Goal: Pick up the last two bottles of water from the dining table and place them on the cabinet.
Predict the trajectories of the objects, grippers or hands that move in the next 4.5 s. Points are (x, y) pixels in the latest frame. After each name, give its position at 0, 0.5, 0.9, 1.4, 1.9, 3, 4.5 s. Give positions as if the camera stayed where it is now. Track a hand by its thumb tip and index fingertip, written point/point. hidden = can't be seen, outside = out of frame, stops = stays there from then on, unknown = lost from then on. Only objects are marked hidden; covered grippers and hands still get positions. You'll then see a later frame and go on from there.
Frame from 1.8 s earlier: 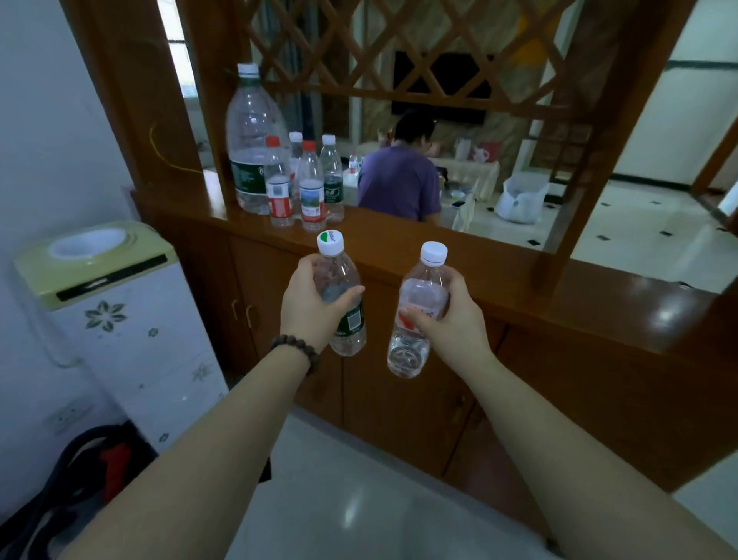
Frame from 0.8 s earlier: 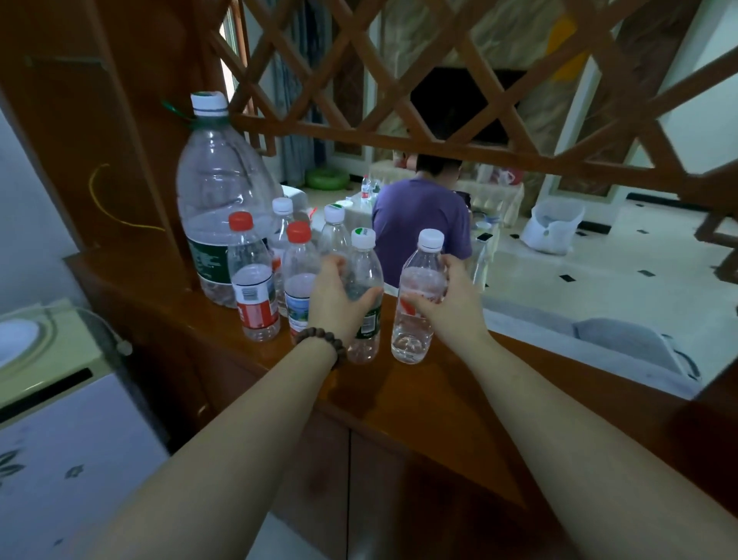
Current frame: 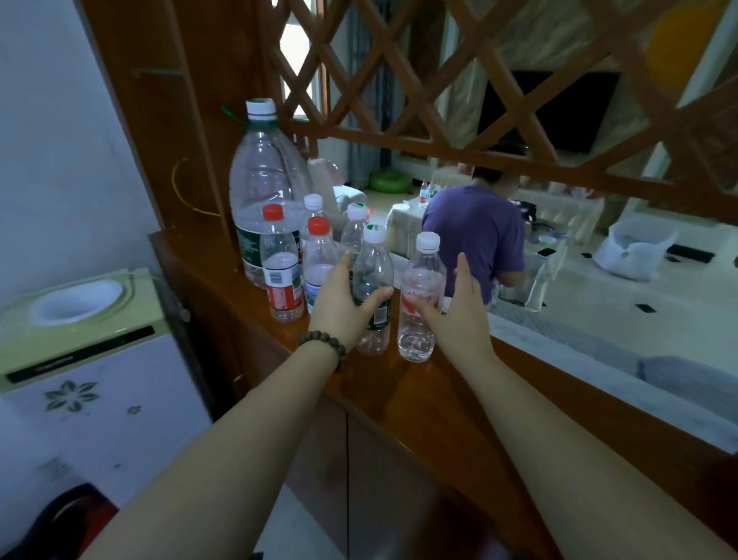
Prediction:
left hand: (392, 286)/(350, 250) (257, 404)/(202, 377) outside unknown
right hand: (408, 293)/(462, 253) (308, 406)/(318, 350) outside unknown

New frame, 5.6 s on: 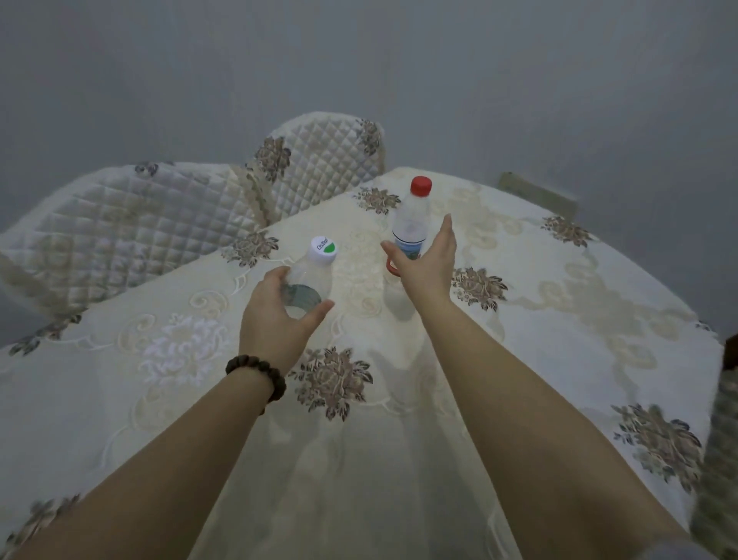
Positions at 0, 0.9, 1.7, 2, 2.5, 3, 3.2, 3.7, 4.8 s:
small green-label bottle with white cap: (306, 286) (279, 290) outside hidden hidden hidden hidden hidden hidden
red-capped bottle with picture label: (408, 231) (412, 259) outside hidden hidden hidden hidden hidden hidden
left hand: (330, 300)/(292, 269) (306, 291)/(274, 270) outside unknown
right hand: (383, 240)/(447, 216) (401, 256)/(434, 236) outside unknown

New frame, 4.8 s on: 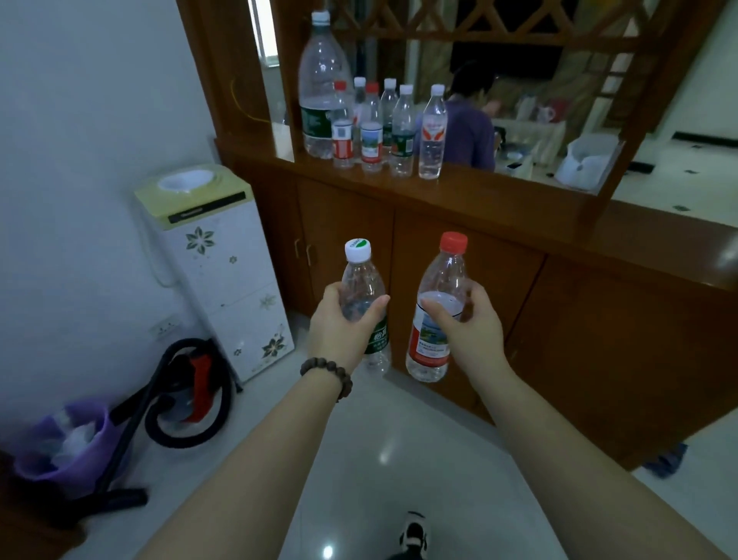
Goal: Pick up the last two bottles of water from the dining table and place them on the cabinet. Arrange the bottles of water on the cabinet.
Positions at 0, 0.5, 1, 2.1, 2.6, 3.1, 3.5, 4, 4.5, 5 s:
small green-label bottle with white cap: (366, 307) (407, 163) (421, 139) stops
red-capped bottle with picture label: (437, 308) (470, 167) (466, 143) (462, 154) stops
left hand: (387, 296)/(359, 286) (422, 148)/(403, 148) (435, 132)/(417, 130) (407, 127)/(393, 120) (341, 117)/(329, 101) (348, 119)/(333, 104) (346, 119)/(330, 106) (343, 122)/(327, 108) (346, 125)/(324, 113) (351, 131)/(339, 121)
right hand: (425, 299)/(453, 276) (462, 152)/(480, 145) (456, 130)/(478, 122) (461, 109)/(478, 94) (398, 74)/(399, 68) (355, 84)/(352, 71) (356, 93)/(352, 84) (360, 89)/(363, 82) (356, 90)/(357, 86) (356, 93)/(362, 89)

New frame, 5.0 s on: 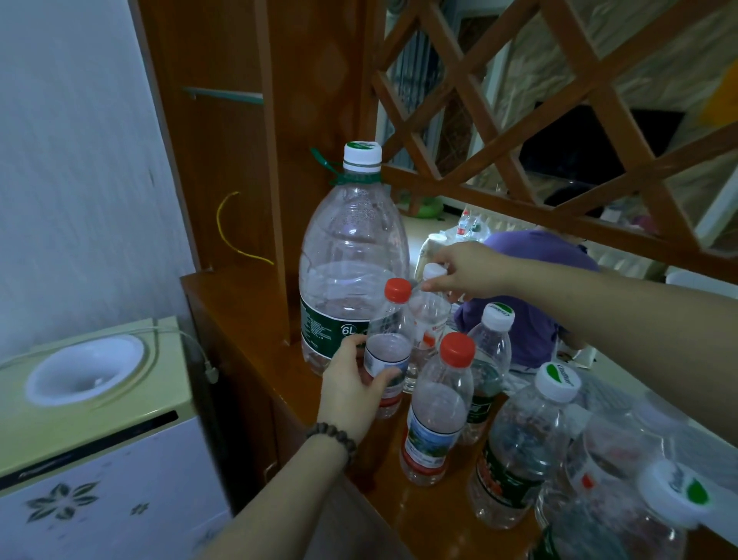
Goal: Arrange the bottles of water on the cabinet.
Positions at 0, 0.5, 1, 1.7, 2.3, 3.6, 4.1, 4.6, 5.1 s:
small green-label bottle with white cap: (520, 447) (520, 447) (520, 447) (520, 447) (520, 447) (520, 447) (527, 450) (463, 427) (477, 415)
white-capped bottle with red and white label: (605, 460) (605, 460) (605, 460) (605, 460) (605, 460) (605, 460) (621, 472) (535, 392) (512, 385)
clear white-capped bottle with pale label: (427, 323) (427, 324) (435, 298) stops
red-capped bottle with picture label: (436, 410) (436, 410) (436, 410) (425, 389) (422, 375) (426, 371) stops
small green-label bottle with white cap: (484, 374) (484, 374) (484, 374) (480, 371) (465, 355) (525, 357) stops
left hand: (396, 369)/(373, 339) (401, 372)/(370, 337) (425, 408)/(392, 353) (450, 425)/(413, 383) (444, 406)/(406, 370) (555, 462)/(522, 396) (559, 479)/(500, 393) (495, 440)/(431, 388) (498, 429)/(446, 386)
right hand: (418, 291)/(431, 278) (423, 296)/(430, 268) (501, 326)/(482, 293) (489, 320)/(486, 292) (464, 304)/(464, 281) (691, 386)/(649, 336) (659, 446)/(634, 402) (566, 345)/(566, 328) (524, 335)/(506, 311)

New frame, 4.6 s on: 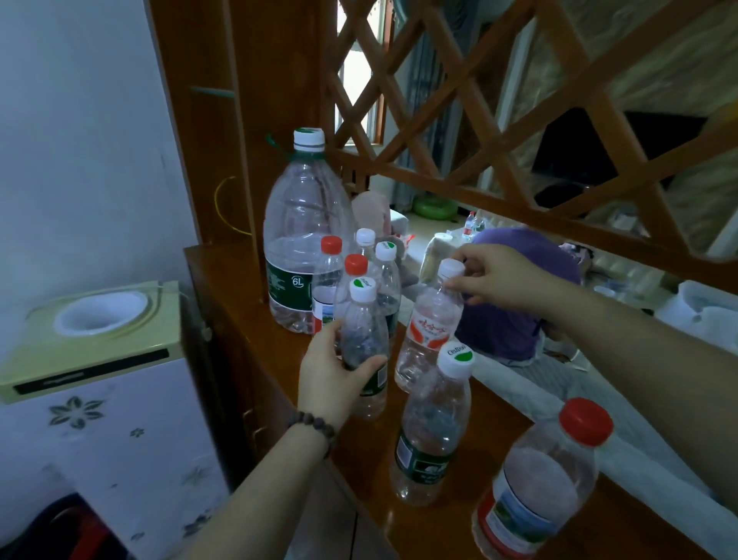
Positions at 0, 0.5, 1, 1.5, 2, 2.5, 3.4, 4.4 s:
small green-label bottle with white cap: (363, 346) (375, 338) (372, 339) (376, 337) (378, 339) (379, 333) stops
white-capped bottle with red and white label: (429, 327) (414, 323) (415, 321) (411, 325) (412, 327) (426, 324) stops
small green-label bottle with white cap: (431, 425) (431, 425) (431, 425) (431, 425) (431, 425) (431, 425) (400, 379) (404, 366)
red-capped bottle with picture label: (536, 487) (536, 487) (536, 487) (536, 487) (536, 487) (536, 487) (449, 373) (440, 349)
left hand: (384, 355)/(345, 318) (390, 349)/(356, 317) (389, 381)/(352, 344) (388, 375)/(359, 343) (392, 379)/(350, 344) (455, 464)/(412, 376) (415, 417)/(380, 382) (428, 401)/(381, 372)
right hand: (443, 284)/(447, 273) (421, 281)/(410, 262) (412, 308)/(412, 277) (406, 308)/(403, 281) (413, 310)/(417, 277) (568, 351)/(546, 313) (448, 394)/(471, 344) (433, 371)/(447, 323)

